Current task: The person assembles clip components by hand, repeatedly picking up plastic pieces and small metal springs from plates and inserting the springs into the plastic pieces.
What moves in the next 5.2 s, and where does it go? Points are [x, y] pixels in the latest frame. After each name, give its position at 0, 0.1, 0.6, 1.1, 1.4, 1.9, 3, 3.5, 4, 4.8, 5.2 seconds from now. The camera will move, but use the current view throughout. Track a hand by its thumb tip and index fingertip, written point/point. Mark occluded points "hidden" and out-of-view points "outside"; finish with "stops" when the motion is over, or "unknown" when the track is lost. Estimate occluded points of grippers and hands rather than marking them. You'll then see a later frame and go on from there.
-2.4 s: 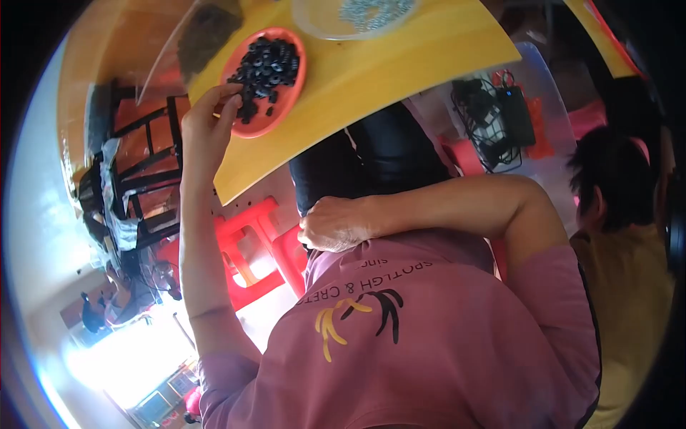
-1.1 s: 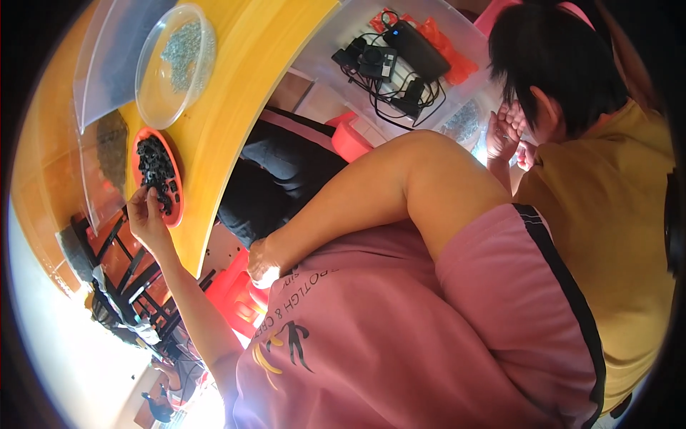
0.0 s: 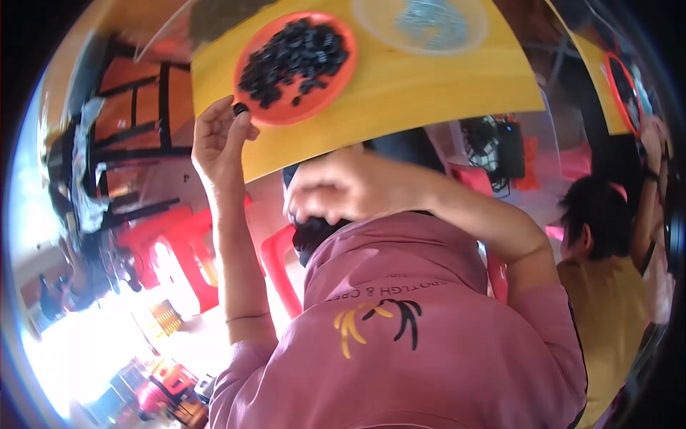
black plastic clip piece: [240, 108] [226, 123] [245, 135] [262, 120] [273, 114] [290, 106] [289, 100] [287, 99] [322, 87] [312, 99] [316, 137]
small metal spring: hidden hidden hidden hidden hidden hidden hidden hidden [342, 35] [309, 91] hidden
left hand: [245, 115]/[233, 98] [231, 128]/[221, 117] [247, 145]/[241, 132] [266, 129]/[259, 111] [279, 125]/[271, 107] [295, 118]/[289, 99] [289, 110]/[286, 93] [289, 108]/[285, 90] [322, 97]/[319, 82] [313, 108]/[310, 94] [315, 146]/[314, 136]
right hand: [304, 205]/[301, 210] [303, 136]/[291, 136] [302, 92]/[300, 89] outside [412, 27]/[414, 23] [411, 33]/[413, 29] [410, 21]/[412, 19] [407, 24]/[412, 22] [350, 24]/[340, 32] [316, 83]/[313, 85] [333, 69]/[323, 56]

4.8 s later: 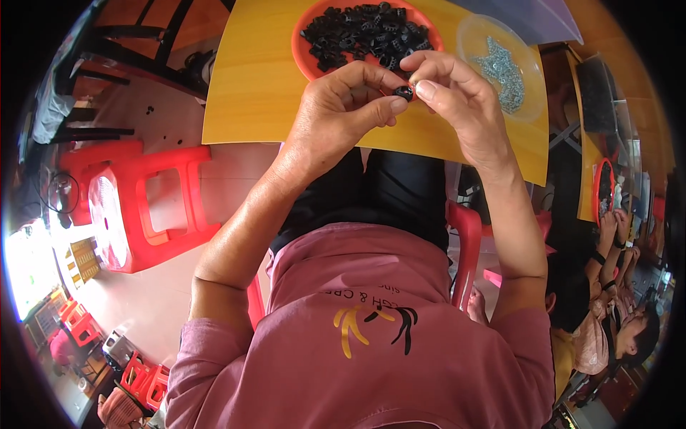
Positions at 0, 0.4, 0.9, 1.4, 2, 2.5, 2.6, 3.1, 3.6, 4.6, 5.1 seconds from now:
black plastic clip piece: [403, 93] [376, 129] [347, 137] [343, 122] [346, 116] [341, 112] [346, 107] [387, 92] [396, 91] [392, 91] [380, 81]
black plastic clip piece: hidden hidden hidden hidden hidden hidden hidden [403, 64] [418, 76] [400, 77] [391, 77]
left hand: [403, 104]/[400, 87] [373, 138]/[372, 126] [345, 149]/[343, 134] [341, 131]/[339, 118] [345, 125]/[342, 113] [342, 121]/[340, 109] [346, 115]/[343, 103] [389, 100]/[384, 89] [395, 99]/[391, 86] [392, 97]/[392, 85] [377, 87]/[377, 76]
right hand: [429, 87]/[417, 84] [431, 78]/[425, 60] [388, 74]/[386, 67] [367, 70]/[370, 66] [383, 46]/[383, 44] [372, 58]/[374, 52] [366, 58]/[367, 58] [418, 59]/[398, 54] [433, 71]/[411, 63] [415, 88]/[406, 79] [426, 57]/[405, 75]

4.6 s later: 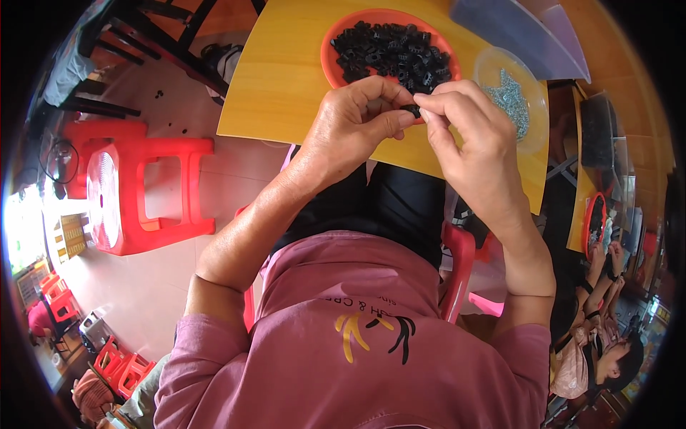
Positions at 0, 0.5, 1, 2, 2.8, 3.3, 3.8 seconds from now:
black plastic clip piece: [411, 110] [402, 99] [409, 105] hidden hidden hidden hidden
black plastic clip piece: hidden hidden hidden hidden hidden [418, 91] [408, 116]
left hand: [411, 116]/[411, 105] [399, 104]/[399, 94] [417, 118]/[422, 94] outside [395, 95]/[397, 77] [414, 103]/[422, 80] [399, 125]/[413, 105]
right hand: [434, 110]/[428, 102] [450, 84]/[425, 97] [446, 85]/[390, 95] [489, 79]/[446, 73] [474, 117]/[459, 113] [434, 102]/[420, 98] [415, 127]/[416, 125]

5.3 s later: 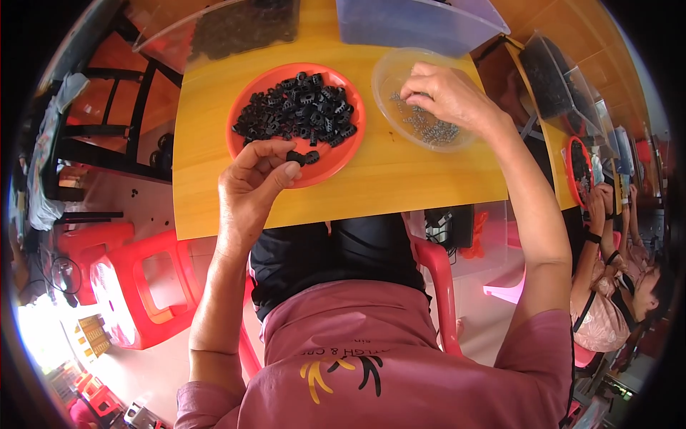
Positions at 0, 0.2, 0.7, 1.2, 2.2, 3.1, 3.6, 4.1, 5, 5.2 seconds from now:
black plastic clip piece: [295, 158] [294, 158] [304, 155] [301, 158] [289, 196] [274, 186] [284, 185] [291, 182] [303, 173] [309, 170]
black plastic clip piece: [312, 157] [312, 157] [312, 157] [312, 157] [312, 157] [296, 153] [302, 171] [306, 165] [321, 163] [327, 162]
small metal spring: hidden hidden [371, 110] [317, 166] hidden hidden hidden hidden hidden hidden
left hand: [293, 166]/[290, 146] [291, 166]/[288, 145] [304, 162]/[298, 140] [287, 165]/[296, 143] [282, 202]/[286, 191] [267, 195]/[270, 182] [277, 194]/[283, 177] [284, 190]/[289, 175] [303, 181]/[301, 167] [306, 177]/[308, 165]
right hand: [413, 100]/[411, 94] [405, 107]/[403, 103] [379, 115]/[375, 108] [327, 169]/[325, 161] [294, 200]/[295, 188] [290, 157]/[285, 154] [299, 174]/[295, 175] [306, 178]/[307, 175] [319, 174]/[322, 169] [329, 170]/[325, 170]

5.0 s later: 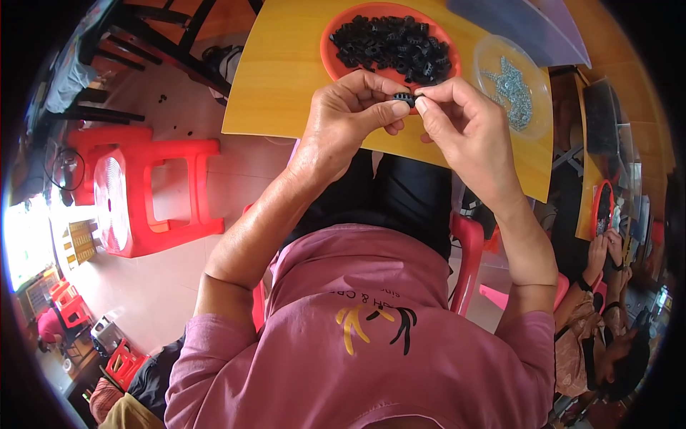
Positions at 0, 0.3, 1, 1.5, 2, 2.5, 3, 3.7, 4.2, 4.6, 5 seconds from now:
black plastic clip piece: [403, 99] [412, 98] [420, 94] [424, 89] [417, 93] [422, 85] [423, 87] [425, 100] hidden hidden hidden
black plastic clip piece: [416, 99] [426, 100] [432, 96] [437, 91] [428, 94] [436, 83] [436, 86] hidden hidden hidden hidden
left hand: [403, 105]/[401, 94] [410, 103]/[410, 94] [420, 100]/[418, 90] [418, 91]/[421, 84] [416, 99]/[415, 88] [416, 87]/[421, 78] [428, 99]/[434, 75] [425, 108]/[436, 88] unknown
right hand: [421, 105]/[425, 102] [437, 103]/[428, 104] [440, 99]/[436, 98] [448, 93]/[437, 93] [437, 95]/[437, 95] [464, 71]/[429, 87] [457, 71]/[406, 77] [454, 87]/[408, 89] [480, 101]/[445, 99] [518, 114]/[495, 104] [529, 89]/[524, 83]

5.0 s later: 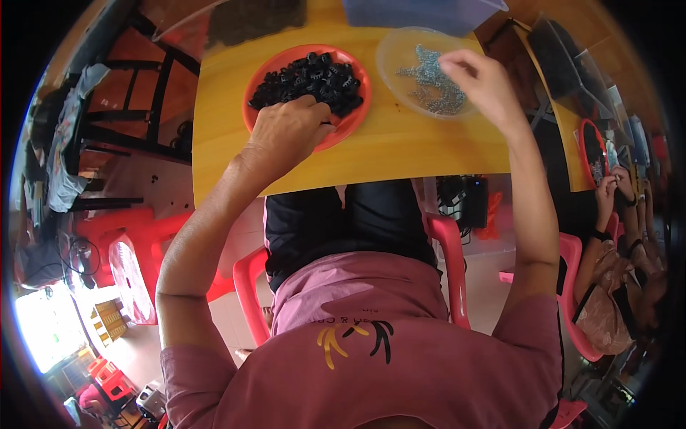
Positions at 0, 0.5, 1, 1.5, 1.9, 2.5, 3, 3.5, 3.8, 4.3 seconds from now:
black plastic clip piece: [322, 124] [321, 123] [316, 118] [295, 102] [298, 101] [303, 103] [303, 104] [301, 103] [300, 105] [317, 116]
left hand: [329, 127]/[322, 122] [324, 126]/[320, 120] [314, 112]/[316, 116] [276, 93]/[296, 94] [285, 100]/[297, 90] [291, 106]/[303, 95] [291, 106]/[303, 96] [290, 106]/[302, 95] [290, 108]/[302, 97] [310, 121]/[315, 109]
right hand: [446, 66]/[443, 62] [417, 73]/[418, 69] [402, 72]/[402, 67] [410, 55]/[411, 53] [413, 68]/[410, 62] [413, 56]/[411, 50] [395, 65]/[399, 61] [414, 40]/[416, 39] [406, 52]/[411, 52] [402, 56]/[405, 54]

